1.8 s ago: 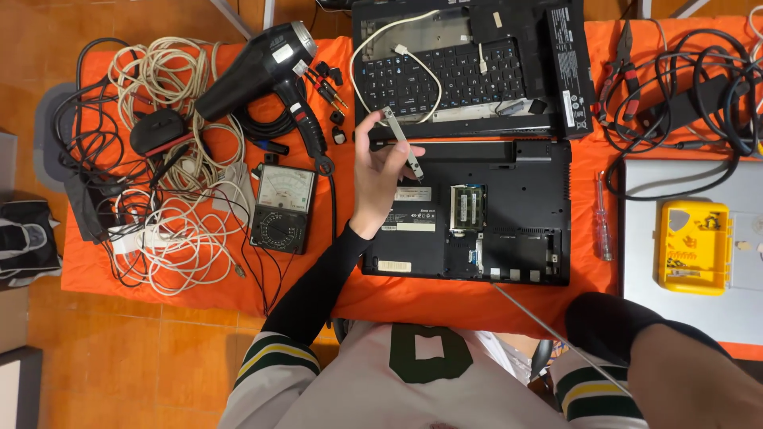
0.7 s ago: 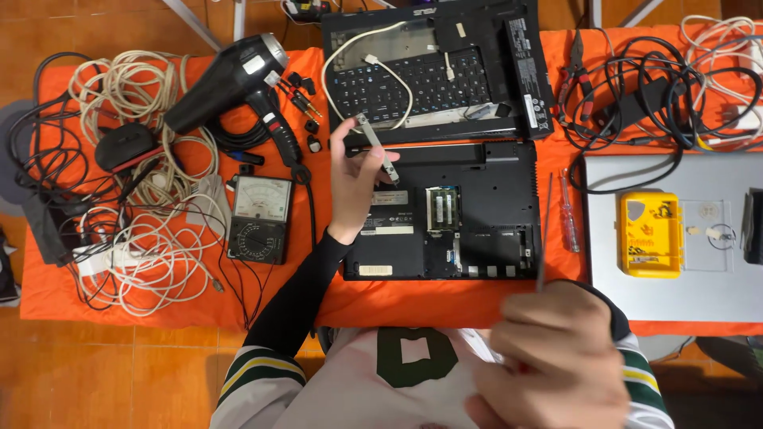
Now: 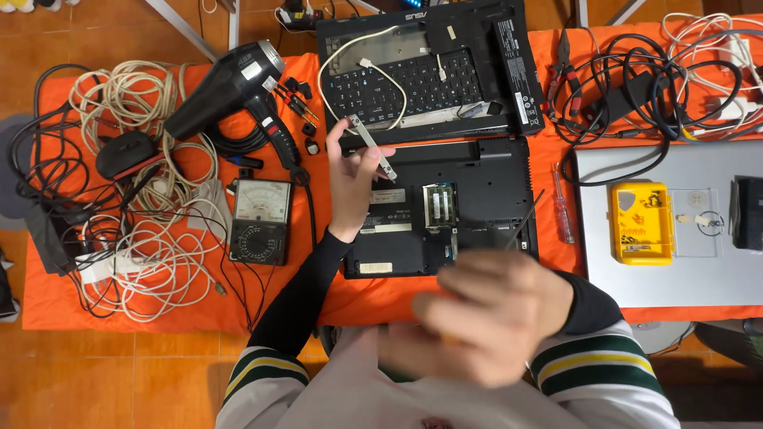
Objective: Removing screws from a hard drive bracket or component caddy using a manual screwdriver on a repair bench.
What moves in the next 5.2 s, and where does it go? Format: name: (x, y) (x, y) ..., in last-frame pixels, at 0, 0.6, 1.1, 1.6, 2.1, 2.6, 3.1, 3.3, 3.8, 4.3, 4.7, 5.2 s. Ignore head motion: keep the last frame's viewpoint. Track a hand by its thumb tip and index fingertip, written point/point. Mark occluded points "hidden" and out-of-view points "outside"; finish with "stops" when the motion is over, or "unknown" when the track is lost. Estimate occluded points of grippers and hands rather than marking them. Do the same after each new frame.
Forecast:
silver hard drive in metal caddy: (372, 148) (389, 161) (406, 175) (412, 179) (410, 181) (405, 184) (407, 189) (398, 180) (405, 174) (398, 183) (400, 183) (382, 163)
long screwdriver with yellow handle: (507, 247) (448, 152) (472, 156) (473, 157) (477, 163) (471, 165) (456, 176) (455, 178) (473, 175) (472, 174) (471, 177) (448, 195)
left hand: (372, 152)/(351, 121) (382, 170)/(373, 115) (395, 181)/(399, 129) (401, 187)/(408, 134) (389, 190)/(407, 143) (388, 189)/(402, 145) (391, 200)/(400, 146) (386, 184)/(382, 142) (384, 183)/(385, 139) (409, 197)/(384, 168) (409, 195)/(372, 173) (404, 183)/(357, 146)
right hand: (409, 315)/(390, 319) (393, 213)/(390, 139) (412, 210)/(417, 142) (415, 214)/(426, 137) (419, 209)/(434, 145) (415, 213)/(429, 152) (416, 227)/(423, 157) (416, 215)/(418, 164) (422, 190)/(425, 171) (415, 199)/(416, 179) (411, 199)/(413, 180) (430, 200)/(425, 172)

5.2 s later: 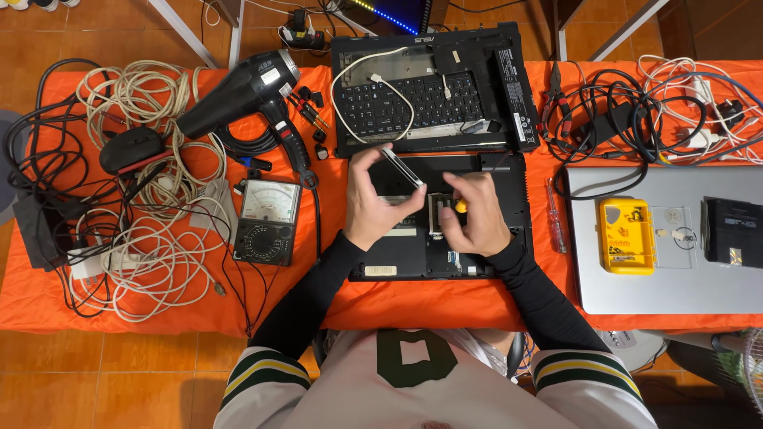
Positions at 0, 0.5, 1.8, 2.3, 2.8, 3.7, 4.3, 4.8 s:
silver hard drive in metal caddy: (402, 168) (388, 157) (331, 135) (340, 137) (348, 139) (359, 146) stops
long screwdriver with yellow handle: (466, 201) (567, 209) (530, 225) hidden hidden hidden hidden hidden
left hand: (421, 189)/(380, 150) (412, 180)/(364, 135) (348, 142)/(295, 115) (358, 144)/(305, 114) (364, 149)/(314, 115) (380, 160)/(331, 120) stops
right hand: (445, 206)/(447, 177) (558, 208)/(568, 201) (522, 238)/(532, 247) (494, 203)/(523, 214) (457, 162)/(473, 163) stops

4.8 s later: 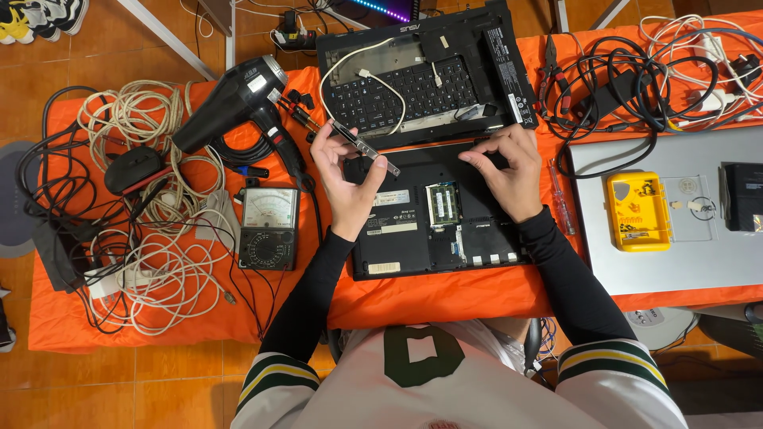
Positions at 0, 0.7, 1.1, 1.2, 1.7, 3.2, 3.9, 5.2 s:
silver hard drive in metal caddy: (362, 147) (364, 146) (365, 148) (364, 148) (364, 152) (356, 149) (371, 158) (387, 166)
small black drive connector: (470, 112) (470, 112) (470, 112) (470, 112) (470, 112) (470, 112) (466, 114) (444, 132)
left hand: (383, 159)/(332, 124) (383, 160)/(333, 127) (380, 160)/(331, 128) (380, 160)/(330, 128) (381, 164)/(329, 134) (383, 167)/(329, 128) (394, 177)/(350, 127) (399, 186)/(372, 133)
right hand: (463, 156)/(477, 151) (547, 168)/(517, 163) (602, 196)/(547, 194) (601, 203)/(548, 200) (604, 242)/(558, 237) (463, 106)/(469, 108) (450, 109)/(459, 110) (455, 138)/(445, 146)

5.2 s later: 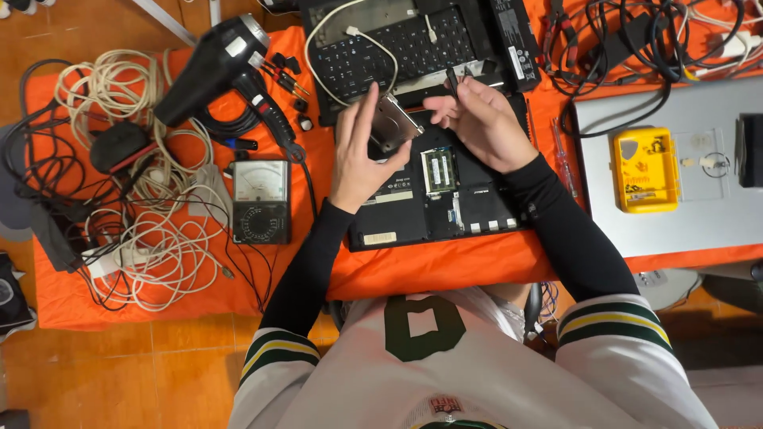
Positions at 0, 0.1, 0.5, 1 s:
small black drive connector: (453, 81) (458, 82) (453, 91) (433, 110)
left hand: (406, 144)/(375, 86) (407, 144)/(374, 88) (405, 146)/(383, 98) (402, 142)/(378, 101)
right hand: (465, 86)/(454, 97) (467, 85)/(456, 95) (460, 94)/(452, 102) (440, 114)/(431, 110)

